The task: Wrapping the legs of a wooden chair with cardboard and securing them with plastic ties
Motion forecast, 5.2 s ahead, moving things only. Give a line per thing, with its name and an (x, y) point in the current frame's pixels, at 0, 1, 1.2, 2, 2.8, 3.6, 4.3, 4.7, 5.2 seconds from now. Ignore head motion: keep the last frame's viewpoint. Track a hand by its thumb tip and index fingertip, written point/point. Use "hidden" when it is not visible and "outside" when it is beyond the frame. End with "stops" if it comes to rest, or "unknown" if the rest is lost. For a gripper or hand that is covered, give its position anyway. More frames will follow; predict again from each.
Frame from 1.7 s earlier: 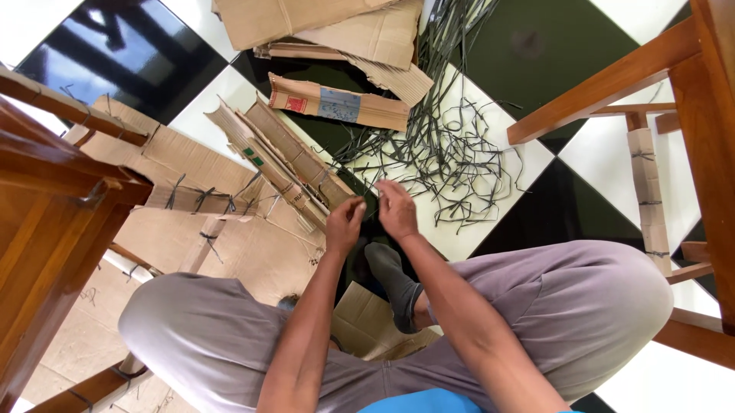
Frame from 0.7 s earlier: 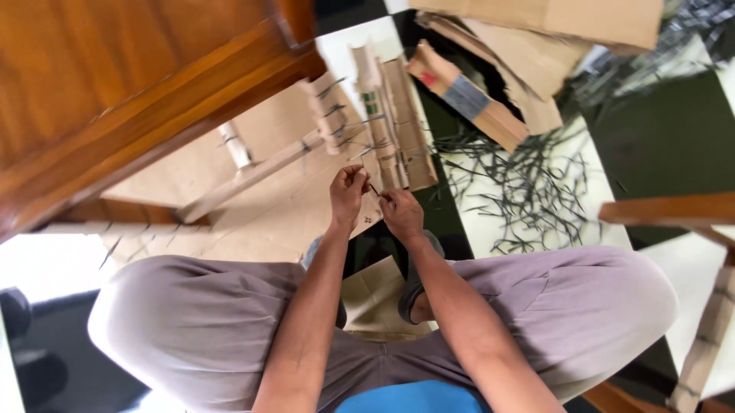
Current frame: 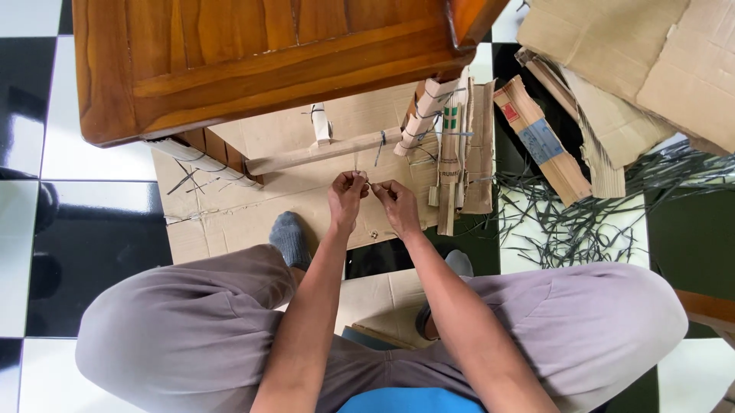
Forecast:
black plastic tie: (367, 181) (347, 172) (342, 168) (342, 163) (340, 126) (344, 127) (344, 146) (340, 145) (338, 142)
left hand: (365, 173)/(363, 177) (336, 137)/(337, 132) (334, 134)/(333, 136) (342, 131)/(332, 138) (337, 132)/(337, 125) (337, 132)/(340, 127) (337, 137)/(335, 137) (337, 134)/(337, 132) (339, 137)/(340, 131)
right hand: (373, 187)/(373, 190) (344, 143)/(345, 148) (345, 146)/(344, 145) (340, 152)/(339, 143) (342, 124)/(343, 135) (355, 105)/(350, 116) (342, 170)/(342, 167) (339, 159)/(342, 163) (338, 147)/(343, 148)

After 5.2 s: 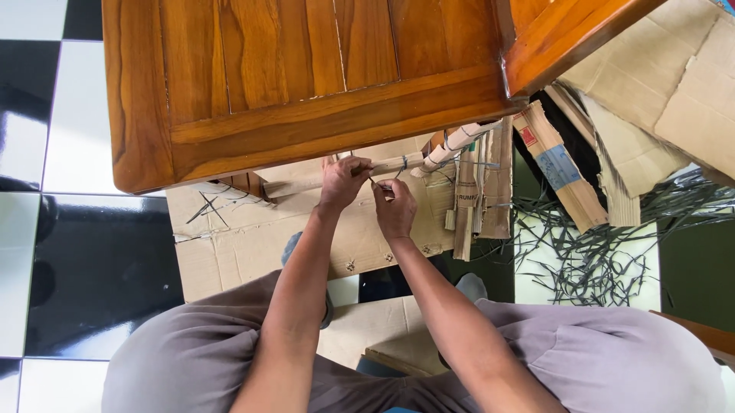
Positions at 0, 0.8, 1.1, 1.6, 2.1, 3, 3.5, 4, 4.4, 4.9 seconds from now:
left hand: (372, 174)/(374, 168) (373, 174)/(373, 168) (373, 174)/(375, 169) (370, 173)/(373, 168) (365, 158)/(366, 163) (366, 161)/(365, 161) (365, 163)/(364, 163) (371, 176)/(369, 175) stops
right hand: (373, 185)/(378, 186) (376, 183)/(375, 183) (377, 171)/(375, 171) (376, 171)/(379, 173) (376, 175)/(371, 178) (376, 185)/(376, 185) (375, 186)/(374, 186) (371, 177)/(370, 174) (372, 174)/(369, 174) (377, 173)/(378, 173)

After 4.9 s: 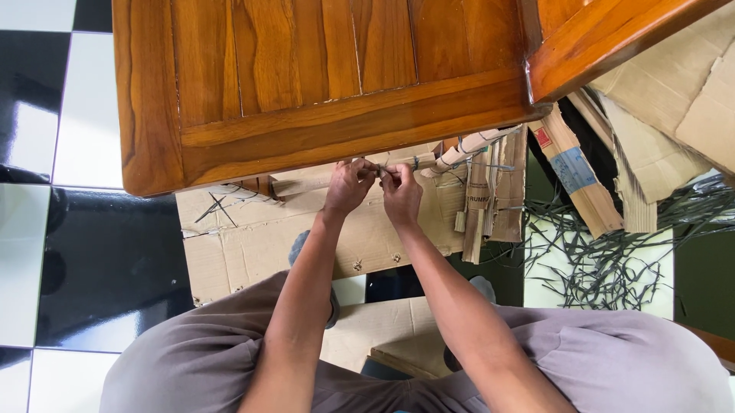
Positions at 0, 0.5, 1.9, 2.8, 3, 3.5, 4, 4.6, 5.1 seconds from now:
left hand: (375, 176)/(377, 172) (376, 178)/(377, 172) (373, 178)/(376, 172) (370, 172)/(374, 168) (371, 172)/(375, 167) (372, 185)/(371, 153) (415, 222)/(421, 192) (470, 277)/(472, 270) (488, 311)/(487, 306)
right hand: (385, 173)/(386, 172) (380, 174)/(379, 171) (378, 178)/(378, 174) (382, 188)/(383, 192) (380, 196)/(380, 197) (384, 220)/(384, 216) (449, 232)/(445, 229) (508, 284)/(507, 280) (522, 308)/(529, 306)

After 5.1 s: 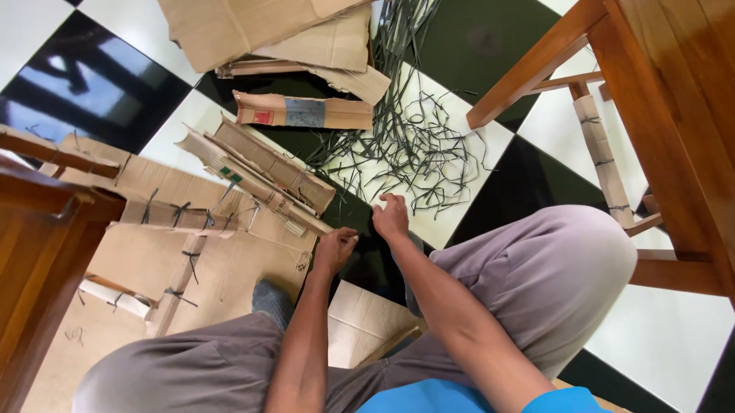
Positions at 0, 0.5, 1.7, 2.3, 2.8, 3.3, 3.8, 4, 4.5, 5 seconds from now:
black plastic tie: hidden (430, 187) (331, 196) (281, 203) (235, 255) (248, 279) (210, 283) (201, 294) (191, 301) (192, 295)
left hand: (356, 239)/(356, 235) (362, 233)/(363, 230) (317, 184)/(317, 189) (269, 210)/(272, 213) (249, 267)/(253, 266) (141, 315)/(116, 308) (137, 308)/(123, 305) (121, 314)/(119, 313) (131, 303)/(146, 312) (150, 283)/(142, 291)
right hand: (376, 206)/(381, 198) (420, 201)/(426, 188) (340, 201)/(339, 197) (281, 203)/(277, 203) (214, 257)/(219, 259) (235, 279)/(243, 278) (173, 286)/(186, 286) (162, 293)/(166, 295) (155, 302)/(164, 297) (151, 306)/(152, 304)

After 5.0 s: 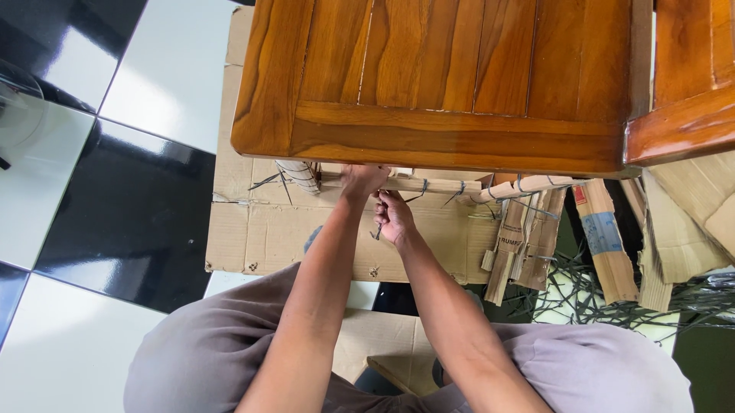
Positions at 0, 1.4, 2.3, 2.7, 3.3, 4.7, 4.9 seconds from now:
black plastic tie: (380, 206) (384, 179) (388, 168) (390, 169) (388, 178) (388, 184) (389, 187)
left hand: (385, 170)/(372, 161) (382, 172)/(380, 174) (389, 172)/(389, 169) (392, 166)/(386, 173) (389, 164)/(387, 170) (391, 177)/(392, 169) (392, 179)/(394, 173)
right hand: (379, 189)/(381, 189) (381, 194)/(380, 198) (395, 154)/(392, 164) (408, 147)/(397, 161) (394, 194)/(392, 192) (388, 203)/(388, 205) (391, 198)/(394, 200)

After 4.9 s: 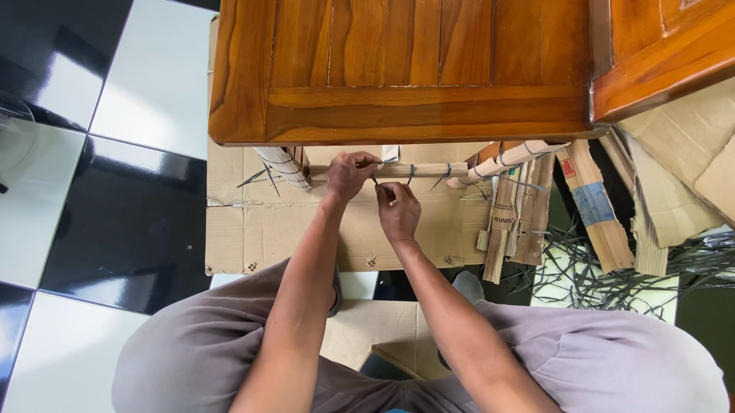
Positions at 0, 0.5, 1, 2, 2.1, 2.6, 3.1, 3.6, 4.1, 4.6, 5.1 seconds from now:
left hand: (378, 170)/(379, 163) (376, 171)/(381, 164) (372, 175)/(376, 156) (376, 174)/(373, 171) (375, 174)/(372, 171) (369, 164)/(367, 165) (367, 162)/(366, 163) (371, 175)/(366, 176) (369, 174)/(372, 165) (369, 175)/(370, 170) (367, 176)/(369, 172)
right hand: (378, 188)/(381, 190) (378, 178)/(377, 176) (378, 169)/(385, 168) (378, 173)/(376, 176) (379, 172)/(377, 176) (378, 183)/(377, 185) (375, 186)/(373, 187) (374, 173)/(374, 170) stops

